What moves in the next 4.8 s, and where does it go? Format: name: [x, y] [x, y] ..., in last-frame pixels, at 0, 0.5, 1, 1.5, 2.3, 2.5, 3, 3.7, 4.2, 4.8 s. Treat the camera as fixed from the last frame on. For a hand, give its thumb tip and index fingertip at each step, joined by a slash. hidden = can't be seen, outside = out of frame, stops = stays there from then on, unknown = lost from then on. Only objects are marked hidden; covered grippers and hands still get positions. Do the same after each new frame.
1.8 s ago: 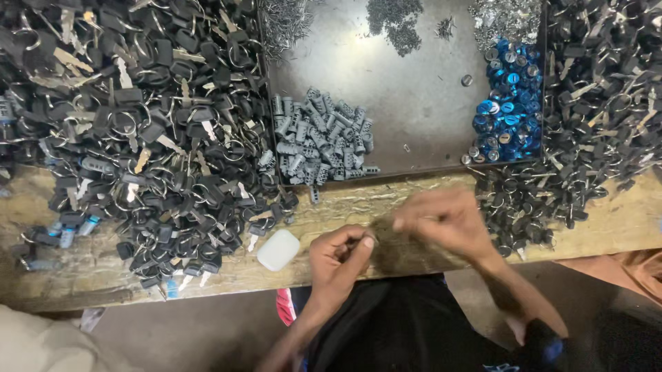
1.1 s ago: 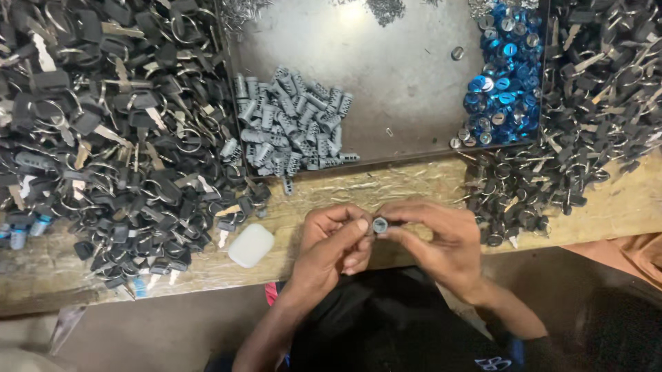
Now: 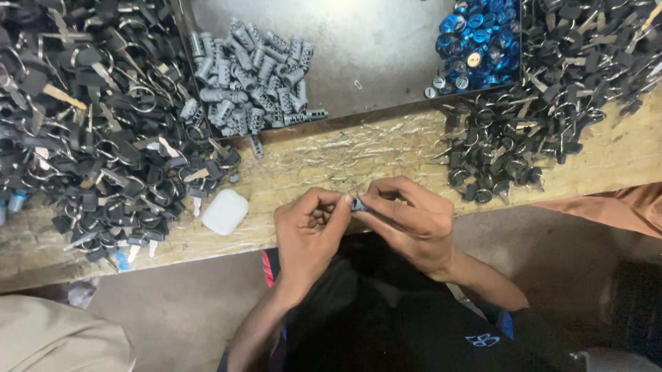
grey lock cylinder: [358, 205] [337, 180] [338, 170] [352, 190] [362, 204] [350, 189] [350, 182] [346, 180] [341, 196] [342, 185]
blue lock cap: hidden hidden [405, 28] [358, 178] [367, 199] [355, 183] [354, 177] [349, 174] [343, 191] [343, 181]
pair of black-headed keys on a ring: hidden hidden hidden hidden hidden [472, 185] [438, 164] [485, 159] [379, 181] [365, 168]
left hand: [347, 198]/[346, 203] [332, 176]/[332, 171] [338, 175]/[338, 168] [346, 192]/[343, 188] [363, 200]/[362, 194] [350, 184]/[349, 180] [352, 179]/[353, 175] [348, 180]/[350, 174] [343, 195]/[353, 194] [343, 183]/[345, 172]
right hand: [364, 213]/[366, 194] [418, 81]/[417, 73] [432, 65]/[417, 39] [364, 190]/[369, 177] [436, 207]/[464, 180] [458, 187]/[498, 162] [427, 183]/[436, 168] [482, 171]/[499, 149] [369, 198]/[379, 193] [360, 176]/[371, 174]

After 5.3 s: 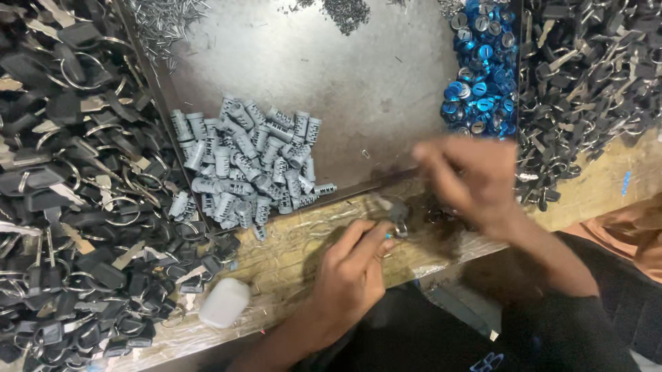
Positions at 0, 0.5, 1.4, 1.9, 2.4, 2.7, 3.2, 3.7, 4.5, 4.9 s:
grey lock cylinder: [358, 251] [359, 231] stops
blue lock cap: [388, 236] [369, 232] stops
pair of black-headed keys on a ring: [396, 217] [385, 234] stops
left hand: [378, 248]/[385, 226] [344, 238]/[342, 231] [344, 234]/[342, 234] [351, 245]/[353, 247] [381, 265]/[375, 262] [366, 263]/[366, 263] [354, 239]/[357, 240] [351, 233]/[354, 235] [359, 253]/[367, 246] [354, 244]/[359, 241]
right hand: [421, 148]/[420, 148] [460, 9]/[458, 12] [346, 55]/[339, 42] [381, 231]/[381, 225] [395, 252]/[397, 250] [380, 261]/[386, 258] [429, 42]/[428, 34] [412, 96]/[420, 89] [378, 254]/[386, 242] [370, 243]/[366, 232]

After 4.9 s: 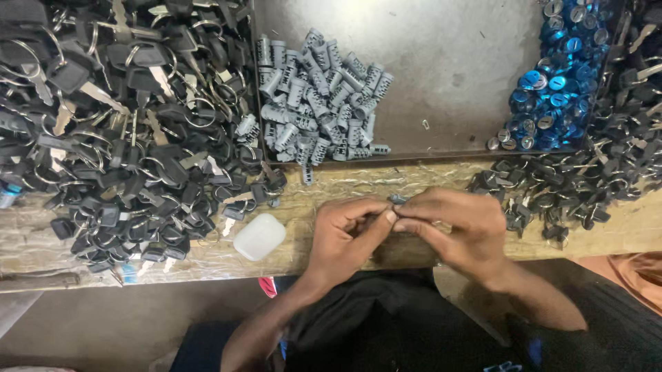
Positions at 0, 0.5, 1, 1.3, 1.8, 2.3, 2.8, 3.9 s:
grey lock cylinder: [380, 150] [420, 116] [430, 235] [439, 245] [426, 248] [424, 241] [397, 222] [416, 272]
left hand: [391, 217]/[396, 215] [379, 210]/[380, 213] [412, 229]/[414, 238] [415, 239]/[416, 243] [411, 243]/[407, 241] [421, 248]/[413, 235] [384, 219]/[389, 212] [409, 265]/[407, 263]
right hand: [409, 217]/[408, 205] [425, 135]/[429, 105] [430, 242]/[434, 222] [429, 249]/[437, 228] [417, 245]/[430, 233] [411, 247]/[426, 229] [514, 147]/[508, 131] [432, 261]/[438, 252]

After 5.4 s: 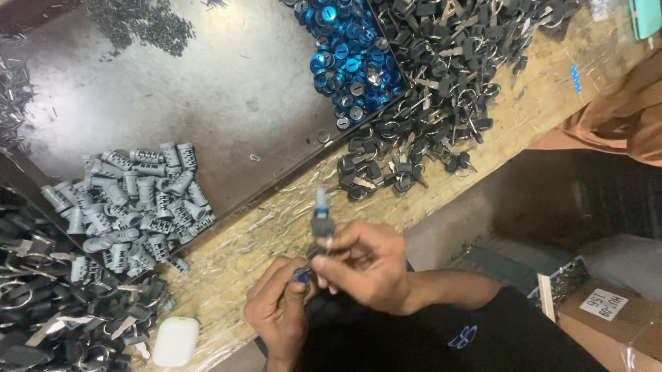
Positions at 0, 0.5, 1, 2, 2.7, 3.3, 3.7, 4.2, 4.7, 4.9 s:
grey lock cylinder: [321, 199] [311, 249] [331, 244] hidden hidden hidden hidden hidden hidden hidden
grey lock cylinder: [301, 279] [293, 289] [322, 269] hidden hidden hidden hidden hidden hidden hidden
blue lock cap: [321, 210] [314, 259] [332, 247] hidden hidden hidden hidden hidden hidden hidden
pair of black-headed keys on a ring: [322, 238] [319, 279] [328, 260] hidden hidden hidden hidden hidden hidden hidden
blue lock cap: [302, 275] [294, 285] [323, 267] hidden hidden hidden hidden hidden hidden hidden
left hand: [300, 274]/[303, 268] [298, 287]/[304, 280] [319, 271]/[319, 254] [279, 237]/[287, 248] [304, 242]/[311, 237] [282, 231]/[286, 229] [294, 229]/[296, 230] [301, 248]/[302, 243] [302, 253]/[295, 254] [303, 259]/[298, 259]
right hand: [322, 257]/[329, 240] [324, 291]/[332, 280] [334, 261]/[341, 258] outside [323, 221]/[303, 220] [159, 71]/[137, 63] [221, 72]/[222, 69] [317, 232]/[317, 233] [317, 239]/[314, 237] [315, 244]/[311, 241]

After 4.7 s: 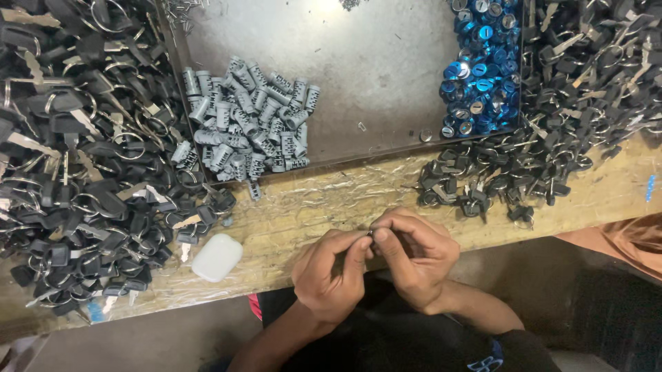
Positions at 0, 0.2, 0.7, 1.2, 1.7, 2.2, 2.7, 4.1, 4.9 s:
grey lock cylinder: hidden hidden hidden hidden hidden hidden hidden [375, 235] [351, 226]
left hand: [367, 235]/[362, 233] [363, 241]/[359, 239] [343, 224]/[347, 226] [344, 210]/[343, 212] [346, 213]/[352, 210] [350, 229]/[358, 225] [343, 216]/[348, 215] [366, 232]/[362, 236] [348, 223]/[349, 218]
right hand: [380, 230]/[377, 227] [377, 233]/[375, 229] [368, 195]/[370, 185] [253, 12]/[254, 5] [352, 217]/[357, 208] [361, 230]/[373, 218] [358, 180]/[356, 168] [382, 242]/[381, 223] [449, 118]/[450, 113]

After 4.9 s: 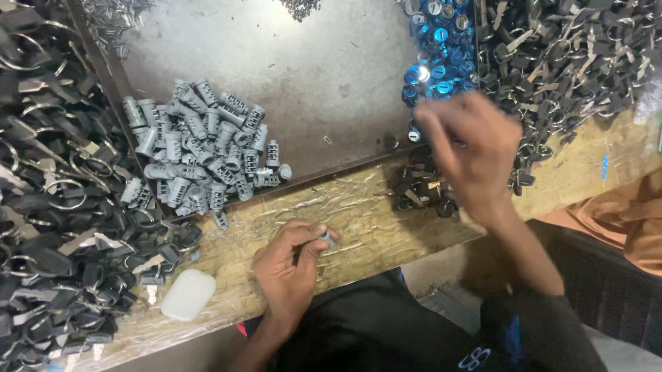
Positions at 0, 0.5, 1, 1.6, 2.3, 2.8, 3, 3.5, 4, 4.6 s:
grey lock cylinder: [328, 239] [340, 238] [322, 244] [332, 286] [313, 255] [299, 237] [300, 236] [302, 231] [308, 230] [319, 240]
blue lock cap: hidden hidden [345, 207] [345, 275] [315, 250] [301, 234] [301, 232] [304, 227] [310, 227] [321, 237]
bunch of black-headed keys: hidden hidden hidden hidden hidden hidden [612, 88] [626, 139] [543, 157] [423, 275]
left hand: [324, 236]/[325, 231] [338, 239]/[335, 234] [324, 244]/[322, 237] [329, 279]/[326, 271] [321, 252]/[322, 242] [304, 235]/[301, 226] [306, 235]/[302, 225] [310, 229]/[305, 218] [315, 228]/[310, 219] [323, 241]/[325, 231]
right hand: [413, 122]/[414, 117] [371, 93]/[369, 80] [363, 209]/[352, 190] [364, 287]/[363, 271] [456, 209]/[464, 194] unknown

